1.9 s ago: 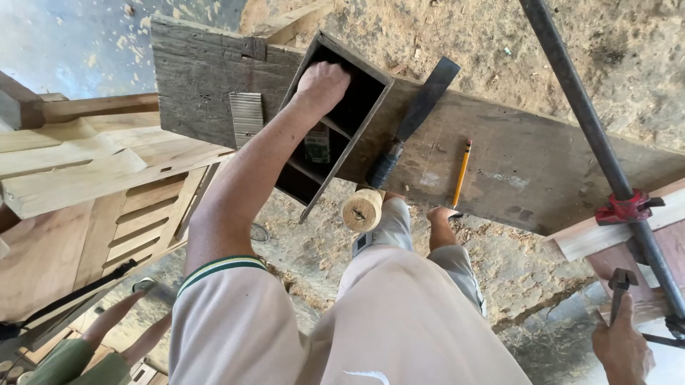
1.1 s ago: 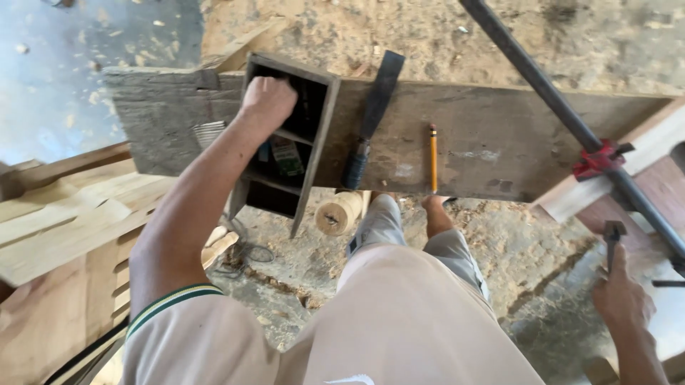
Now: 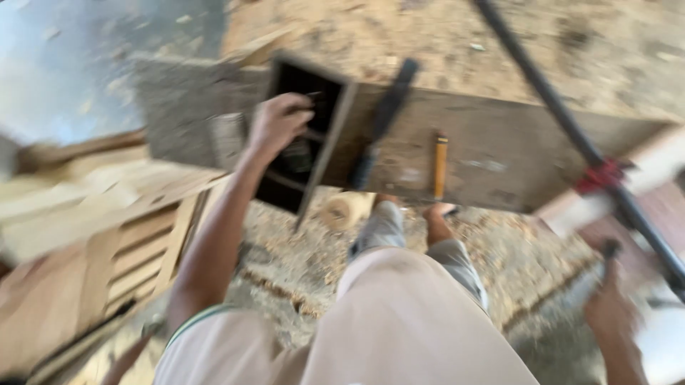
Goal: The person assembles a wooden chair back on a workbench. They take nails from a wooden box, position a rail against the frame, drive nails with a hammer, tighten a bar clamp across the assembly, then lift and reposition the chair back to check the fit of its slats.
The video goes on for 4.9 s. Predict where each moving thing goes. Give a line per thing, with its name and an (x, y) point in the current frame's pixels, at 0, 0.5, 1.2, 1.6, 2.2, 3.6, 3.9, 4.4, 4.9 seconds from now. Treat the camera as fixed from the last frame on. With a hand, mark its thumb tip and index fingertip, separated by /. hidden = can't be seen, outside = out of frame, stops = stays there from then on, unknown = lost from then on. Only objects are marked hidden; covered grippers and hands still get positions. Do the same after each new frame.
claw hammer: (610, 260) (601, 262) (659, 283) (670, 257) (659, 251) (624, 227) outside outside outside
bent nail: (311, 97) (489, 212) (607, 207) (610, 208) (608, 207) (607, 205) (612, 202) (651, 187) outside
left hand: (309, 113)/(307, 107) (499, 220)/(498, 214) (599, 211)/(599, 209) (599, 213)/(602, 209) (595, 212)/(601, 207) (597, 211)/(603, 205) (596, 205)/(602, 203) (670, 178)/(650, 185) outside/(684, 170)
right hand: (598, 292)/(618, 260) (580, 292)/(605, 267) (628, 307)/(674, 296) (634, 280)/outside (628, 277)/(678, 264) (607, 257)/(627, 238) (657, 283)/outside (680, 290)/outside outside

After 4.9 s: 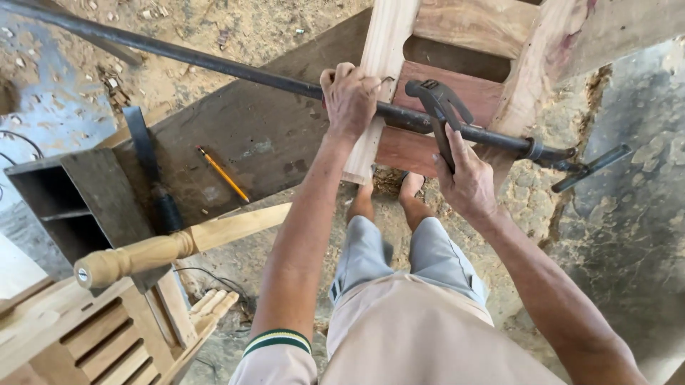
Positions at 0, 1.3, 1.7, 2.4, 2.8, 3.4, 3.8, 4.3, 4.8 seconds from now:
claw hammer: (440, 113) (415, 93) (405, 89) (586, 184) (602, 189) (558, 208) (582, 41) (597, 47) (597, 47)
bent nail: (385, 80) (380, 73) (377, 73) (489, 105) (514, 99) (385, 176) (278, 200) (276, 182) (274, 161)
left hand: (379, 82)/(379, 85) (377, 82)/(376, 85) (374, 79)/(376, 83) (474, 111)/(473, 109) (488, 102)/(488, 99) (372, 176)/(370, 171) (282, 189)/(278, 189) (272, 148)/(252, 141) (486, 182)/(504, 147)
right hand: (435, 157)/(451, 121) (417, 147)/(443, 121) (417, 138)/(430, 103) (520, 220)/(578, 212) (519, 214)/(576, 204) (517, 235)/(548, 212) (554, 89)/(580, 48) (582, 138)/(607, 119) (560, 163)/(555, 169)

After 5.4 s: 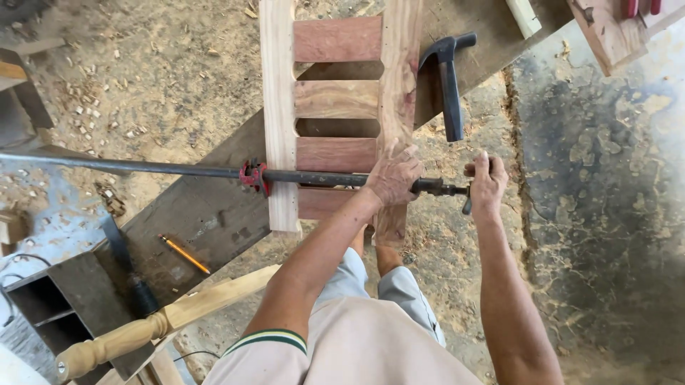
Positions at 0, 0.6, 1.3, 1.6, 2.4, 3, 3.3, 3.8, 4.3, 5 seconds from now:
bar clamp with red jaw: (254, 175) (254, 175) (254, 175) (254, 175) (254, 175) (274, 185) (275, 191) (265, 200) (271, 193) (266, 104)
slatted wooden chair back: (338, 115) (338, 115) (338, 115) (338, 115) (338, 115) (360, 133) (365, 137) (351, 153) (336, 150) (336, 150)
left hand: (419, 192)/(416, 172) (418, 188)/(415, 170) (414, 189)/(410, 173) (415, 191)/(414, 174) (431, 186)/(423, 157) (340, 231)/(355, 232) (331, 228)/(344, 219) (286, 252)/(290, 260) (246, 176)/(248, 181) (242, 84)/(244, 92)
right hand: (484, 153)/(476, 161) (499, 161)/(488, 176) (459, 153)/(472, 156) (447, 220)/(450, 219) (425, 202)/(439, 173) (416, 220)/(408, 184) (420, 225)/(414, 193) (405, 240)/(393, 206) (409, 230)/(397, 198) (406, 152)/(394, 115)

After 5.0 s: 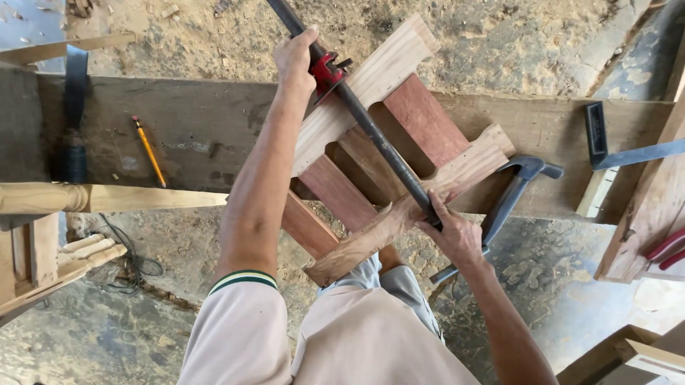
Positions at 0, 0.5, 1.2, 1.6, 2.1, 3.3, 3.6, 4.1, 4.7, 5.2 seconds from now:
bar clamp with red jaw: (327, 71) (325, 65) (331, 58) (337, 62) (342, 63) (342, 67) (338, 70) (336, 72) (338, 65) (339, 63)
slatted wooden chair back: (366, 169) (366, 169) (366, 169) (366, 169) (366, 169) (366, 169) (366, 169) (366, 169) (366, 169) (345, 168)
left hand: (319, 29)/(313, 35) (307, 24)/(317, 47) (326, 22)/(322, 31) (330, 29)/(336, 35) (334, 30)/(333, 32) (336, 35)/(336, 43) (331, 31)/(335, 32) (415, 173)/(424, 148) (419, 233)/(440, 209) (423, 236)/(440, 213)
right hand: (418, 228)/(433, 190) (413, 218)/(429, 184) (424, 210)/(443, 180) (416, 220)/(435, 194) (399, 228)/(422, 206) (415, 222)/(431, 194) (413, 223)/(431, 195) (413, 227)/(430, 198) (441, 275)/(458, 258) (442, 278)/(460, 271)

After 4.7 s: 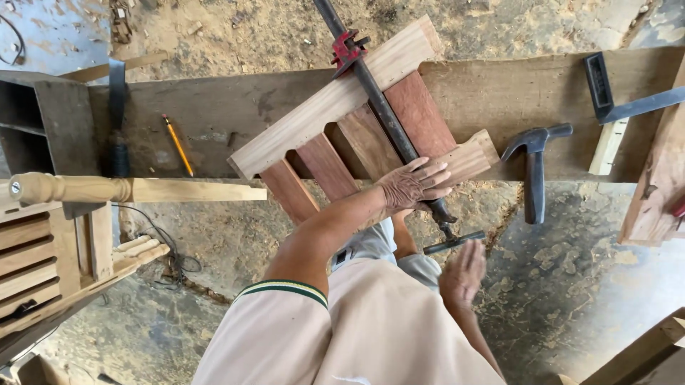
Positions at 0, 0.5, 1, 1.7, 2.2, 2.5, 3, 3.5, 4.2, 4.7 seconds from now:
bar clamp with red jaw: (348, 50) (349, 49) (350, 52) (357, 51) (374, 50) (376, 53) (374, 56) (375, 48) (371, 54) (409, 126)
left hand: (430, 212)/(451, 188) (434, 215)/(450, 191) (432, 214)/(451, 192) (432, 213)/(447, 188) (437, 205)/(448, 182) (439, 203)/(449, 181) (433, 201)/(441, 179) (435, 202)/(442, 180) (409, 193)/(408, 189) (310, 228)/(309, 231)
right hand: (454, 257)/(472, 239) (456, 261)/(476, 255) (462, 231)/(450, 237) (465, 230)/(458, 235) (443, 260)/(467, 240) (460, 264)/(460, 244) (472, 227)/(465, 225) (459, 228)/(475, 230) (467, 232)/(456, 237) (465, 237)/(453, 233)

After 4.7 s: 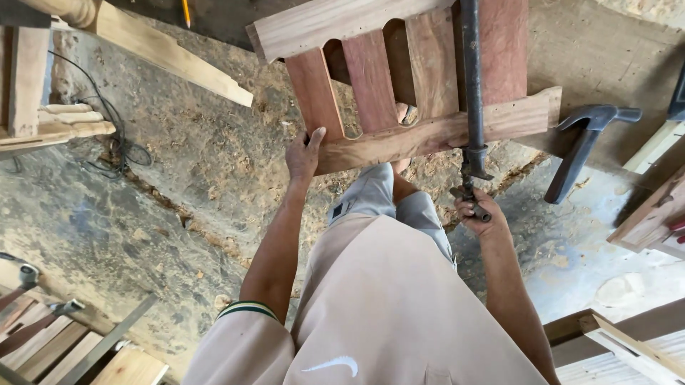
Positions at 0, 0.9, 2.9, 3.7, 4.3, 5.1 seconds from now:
claw hammer: (582, 144) (624, 102) hidden (406, 160) (390, 175) (462, 191)
bar clamp with red jaw: (471, 53) (497, 7) stops
slatted wooden chair back: (401, 75) (415, 65) (445, 142) stops
left hand: (324, 130)/(314, 139) (336, 147)/(328, 129) (38, 17)/(39, 14) (94, 3)/outside outside (460, 87)/(462, 81)
right hand: (474, 193)/(461, 187) (603, 131)/(614, 121) unknown

